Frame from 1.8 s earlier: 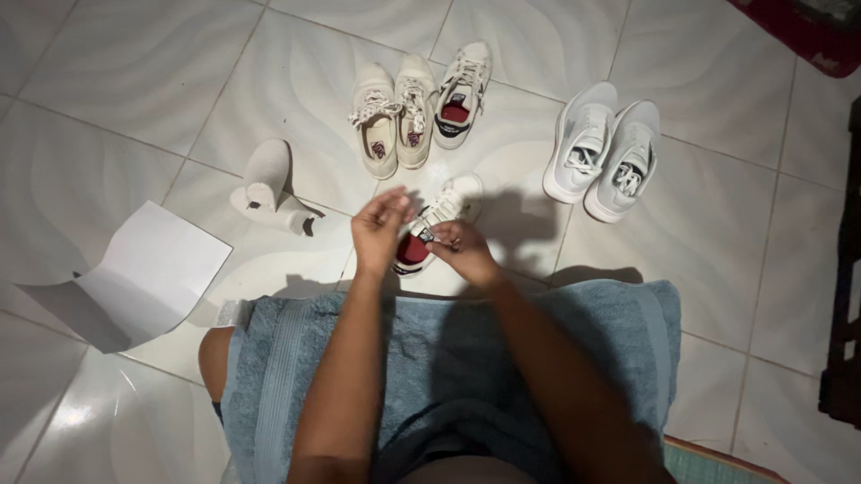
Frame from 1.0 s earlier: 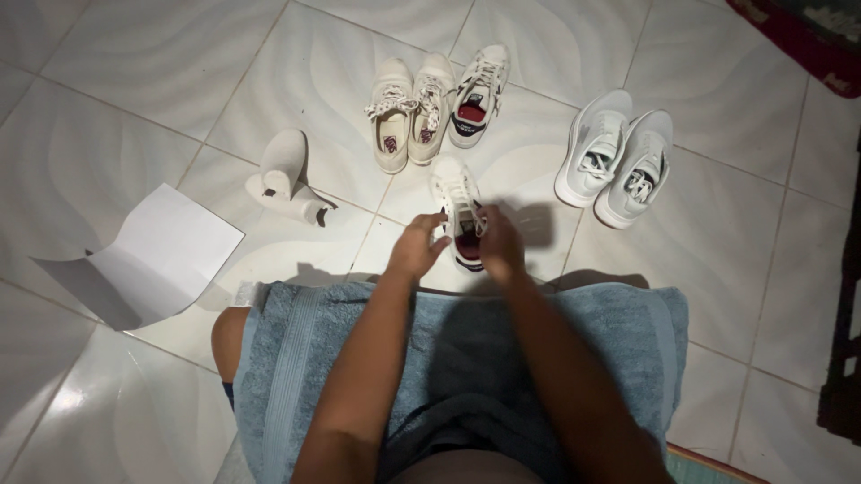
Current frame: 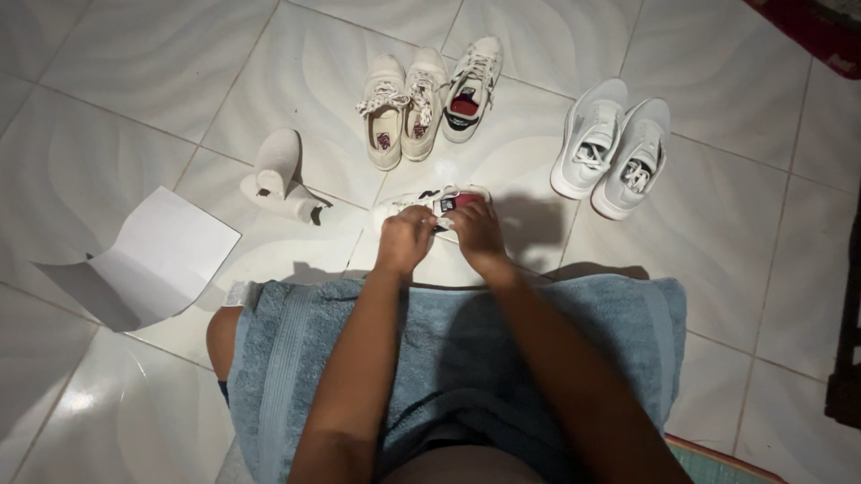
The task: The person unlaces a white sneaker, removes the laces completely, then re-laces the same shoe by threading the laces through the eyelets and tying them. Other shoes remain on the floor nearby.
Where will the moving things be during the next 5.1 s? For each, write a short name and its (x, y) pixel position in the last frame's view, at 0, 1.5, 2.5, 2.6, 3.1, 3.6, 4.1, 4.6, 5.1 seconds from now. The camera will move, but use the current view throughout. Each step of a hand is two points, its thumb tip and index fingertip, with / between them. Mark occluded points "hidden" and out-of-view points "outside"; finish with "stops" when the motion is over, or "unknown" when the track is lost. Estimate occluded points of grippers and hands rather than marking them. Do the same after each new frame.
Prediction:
white sneaker with navy logo and red insole: (433, 212) (428, 214) (429, 214) (429, 214) (427, 214) (428, 215) (426, 217) (431, 224) (458, 218)
white shoelace: (422, 206) (428, 216) (429, 217) (429, 217) (430, 217) (428, 215) (431, 216) (425, 215) (454, 204)
left hand: (433, 219)/(431, 216) (440, 230)/(438, 227) (437, 231)/(434, 226) (437, 232)/(435, 226) (439, 234)/(437, 230) (437, 232)/(433, 227) (427, 226)/(429, 213) (442, 236)/(447, 227) (426, 218)/(429, 216)
right hand: (448, 226)/(446, 217) (445, 228)/(450, 228) (441, 230)/(450, 233) (441, 233)/(452, 233) (446, 233)/(447, 230) (448, 231)/(456, 222) (465, 221)/(464, 216) (468, 237)/(467, 234) (453, 291)/(450, 250)

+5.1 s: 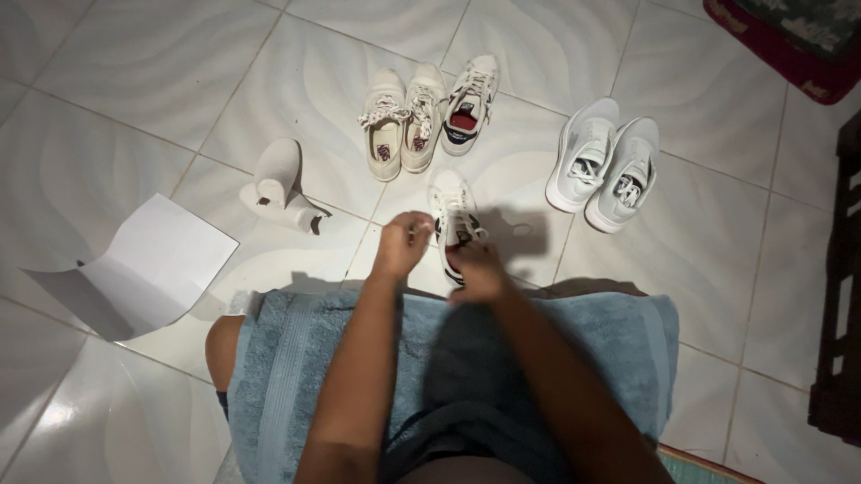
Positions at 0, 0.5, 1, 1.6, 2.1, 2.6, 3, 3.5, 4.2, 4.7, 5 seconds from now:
white sneaker with navy logo and red insole: (457, 226) (441, 224) stops
white shoelace: (453, 212) (443, 213) (442, 215) (446, 215) (443, 224) (445, 220) (452, 219) (451, 217) (456, 220) (450, 230) (452, 220)
left hand: (426, 226)/(428, 224) (423, 240)/(412, 216) (393, 208)/(403, 220) (457, 247)/(445, 234) (442, 245)/(438, 231) (443, 251)/(438, 230) (445, 256)/(439, 226) (444, 253)/(436, 223) (446, 255)/(443, 245) (447, 250)/(443, 239) (445, 247)/(439, 237)
right hand: (452, 299)/(449, 258) (430, 282)/(420, 265) (450, 233)/(452, 231) (486, 211)/(470, 205) (447, 237)/(449, 232) (445, 237)/(451, 234) (473, 223)/(473, 223) (472, 215)/(468, 218) (485, 217)/(475, 210) (449, 242)/(458, 239) (464, 224)/(463, 229)

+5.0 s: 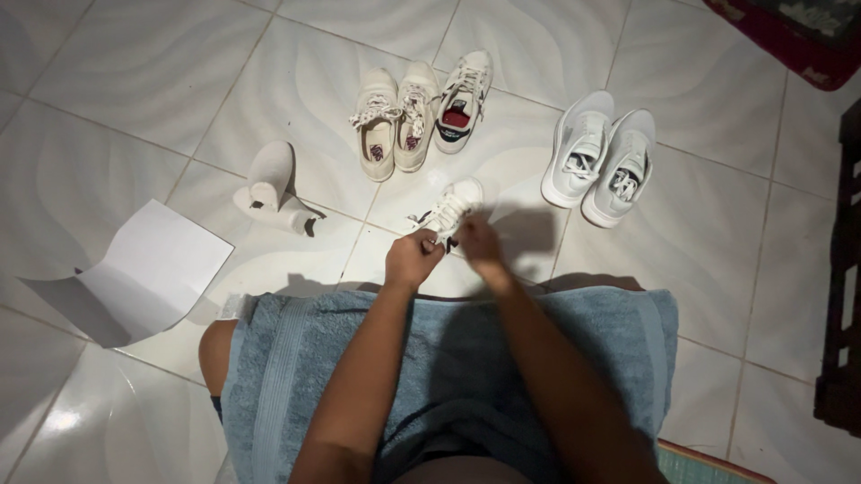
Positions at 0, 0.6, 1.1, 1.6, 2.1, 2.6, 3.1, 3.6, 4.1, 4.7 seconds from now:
white shoelace: (449, 219) (431, 217) (445, 214) (436, 209) (447, 216) (445, 218) (457, 206) (450, 207) (443, 211) (443, 220)
left hand: (443, 247)/(436, 237) (418, 238)/(416, 230) (421, 237)/(421, 238) (420, 236)/(420, 235) (422, 236)/(421, 235) (420, 233)/(419, 224) (421, 237)/(419, 226) (441, 238)/(444, 228) (406, 203)/(396, 200) (429, 251)/(429, 227)
right hand: (462, 224)/(461, 228) (436, 218)/(428, 212) (463, 208)/(462, 210) (435, 219)/(423, 217) (460, 209)/(462, 213) (453, 213)/(453, 213) (492, 175)/(492, 174) (456, 228)/(466, 200) (447, 228)/(456, 224) (433, 227)/(445, 218)

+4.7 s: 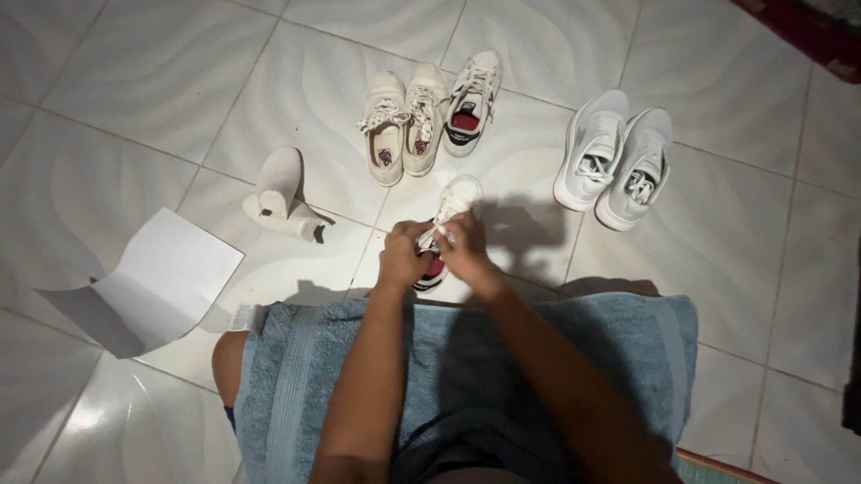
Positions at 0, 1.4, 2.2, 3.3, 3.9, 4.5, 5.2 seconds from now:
white shoelace: (443, 225) (439, 231) (445, 234) (439, 227) (466, 218) (439, 224) (441, 227)
right hand: (433, 232)/(445, 222) (440, 238)/(439, 245) (446, 238)/(460, 245) (447, 227)/(449, 224) (521, 193)/(518, 184) (442, 218)/(445, 214) (442, 222)/(446, 224)

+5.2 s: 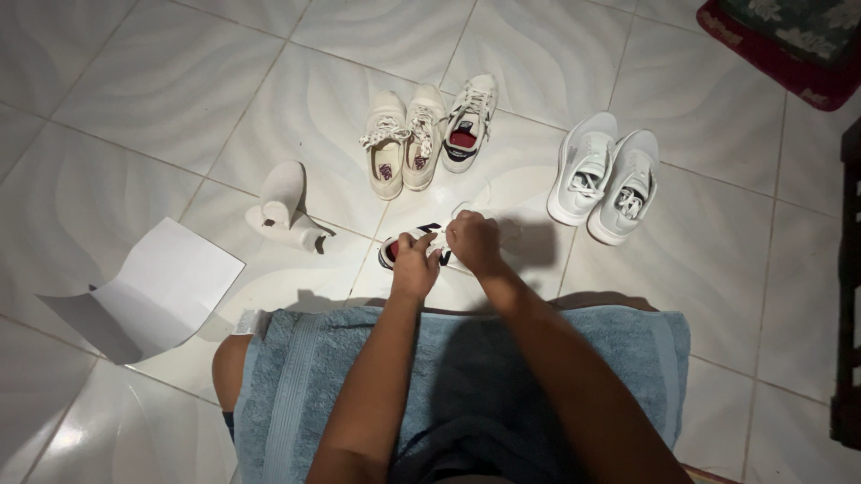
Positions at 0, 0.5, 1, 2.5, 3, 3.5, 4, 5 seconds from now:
white shoelace: (448, 235) (455, 236) (456, 241) (454, 238) (451, 239) (453, 247) (470, 237) (458, 243)
right hand: (449, 230)/(453, 233) (464, 221)/(463, 227) (469, 220)/(467, 226) (461, 229)/(457, 217) (463, 248)/(467, 245) (455, 262)/(458, 249) (527, 208)/(515, 213) (466, 231)/(475, 235)

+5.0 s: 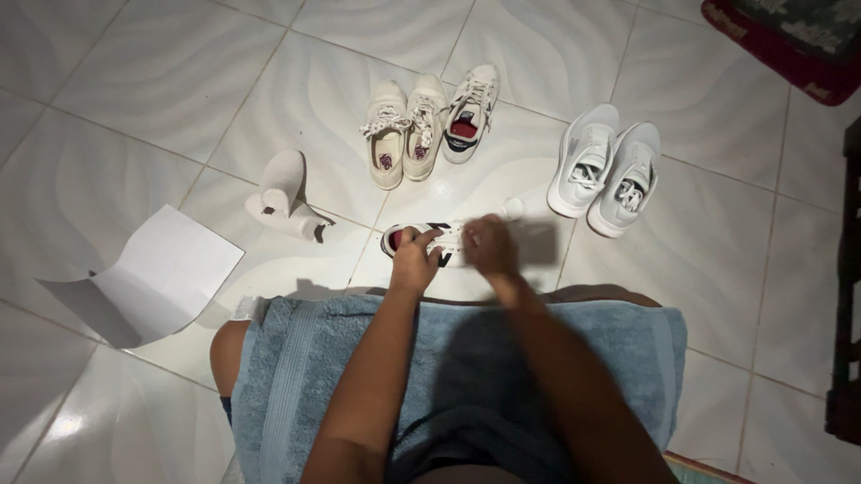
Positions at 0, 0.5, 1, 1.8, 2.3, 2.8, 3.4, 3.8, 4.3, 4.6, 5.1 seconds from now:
white sneaker with navy logo and red insole: (441, 242) (443, 243) (443, 242) (442, 241) (441, 242) (442, 245) (441, 242) (436, 240) (430, 235) (422, 234) (422, 234)
white shoelace: (459, 238) (460, 238) (480, 226) (456, 236) (455, 238) (452, 252) (452, 231) (449, 229) (452, 225) (461, 221) (444, 221)
left hand: (440, 250)/(440, 233) (442, 250)/(441, 233) (441, 250)/(440, 233) (441, 248)/(440, 230) (441, 247)/(439, 231) (442, 248)/(437, 233) (442, 247)/(441, 230) (437, 243)/(435, 227) (426, 239)/(426, 222) (420, 239)/(417, 221) (445, 242)/(435, 232)
right hand: (468, 225)/(476, 230) (466, 222)/(463, 234) (535, 179)/(548, 154) (459, 238)/(471, 234) (466, 241)/(469, 238) (422, 218)/(418, 217) (462, 233)/(468, 236) (465, 231)/(466, 232) (485, 209)/(476, 214) (512, 202)/(504, 192) (472, 241)/(482, 213)

